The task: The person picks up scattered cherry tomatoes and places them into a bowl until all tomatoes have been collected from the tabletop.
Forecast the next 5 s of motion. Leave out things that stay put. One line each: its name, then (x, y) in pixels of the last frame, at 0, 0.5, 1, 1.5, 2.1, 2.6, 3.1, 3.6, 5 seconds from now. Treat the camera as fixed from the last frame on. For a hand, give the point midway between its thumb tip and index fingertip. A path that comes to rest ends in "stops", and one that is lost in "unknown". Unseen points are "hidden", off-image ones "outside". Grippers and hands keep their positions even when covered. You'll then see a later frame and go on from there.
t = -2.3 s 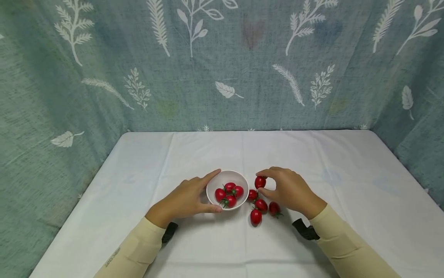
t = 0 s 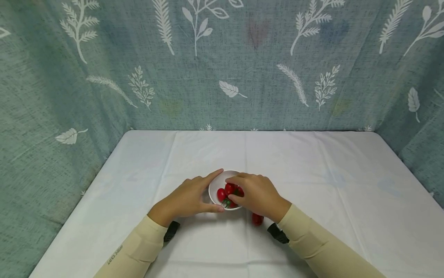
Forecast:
red cherry tomato: (255, 196) (255, 196) (255, 196) (255, 196) (255, 196) (255, 195) (256, 193) (257, 190) (255, 181)
right hand: (219, 189) (219, 190) (224, 190) (238, 190) (244, 188) (243, 191) (243, 193) (245, 192) (244, 183)

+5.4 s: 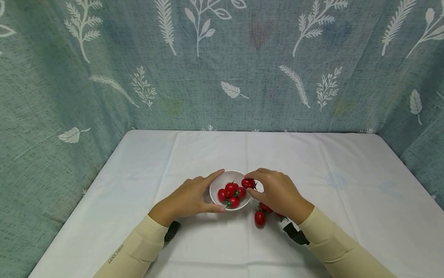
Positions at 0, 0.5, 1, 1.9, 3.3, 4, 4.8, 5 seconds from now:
red cherry tomato: (248, 183) (243, 192) (239, 197) stops
red cherry tomato: (266, 208) hidden hidden hidden (265, 206) (266, 204) (263, 201) (261, 200)
right hand: (238, 184) (232, 190) (229, 195) (240, 189) (254, 205) (255, 206) (251, 204) (250, 202)

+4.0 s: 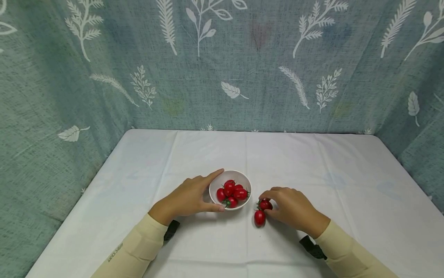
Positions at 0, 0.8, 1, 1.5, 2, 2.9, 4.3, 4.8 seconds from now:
red cherry tomato: (266, 205) (262, 202) (261, 200) (260, 196) (255, 193) (240, 195) (238, 201) (238, 201)
right hand: (254, 207) (250, 204) (250, 202) (248, 197) (243, 193) (228, 195) (245, 199) (261, 204)

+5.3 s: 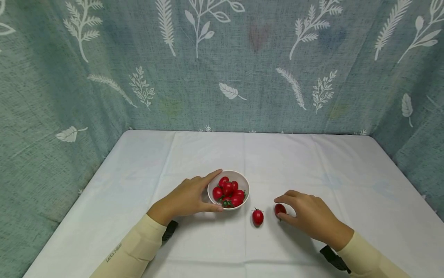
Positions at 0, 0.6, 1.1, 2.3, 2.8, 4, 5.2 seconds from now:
red cherry tomato: (280, 211) (280, 211) (278, 209) (251, 190) (244, 188) (239, 186) (240, 184)
right hand: (268, 209) (270, 212) (268, 211) (241, 192) (233, 189) (231, 188) (247, 216)

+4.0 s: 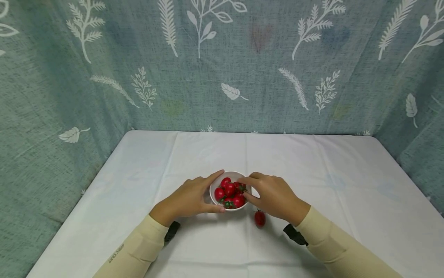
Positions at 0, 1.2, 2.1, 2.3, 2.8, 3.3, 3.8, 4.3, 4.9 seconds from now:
red cherry tomato: (259, 219) (259, 219) (260, 218) (259, 217) (258, 216) (257, 210) (257, 206) (252, 200) (244, 192)
right hand: (233, 189) (249, 217) (248, 219) (248, 219) (247, 218) (246, 210) (245, 207) (240, 200) (233, 191)

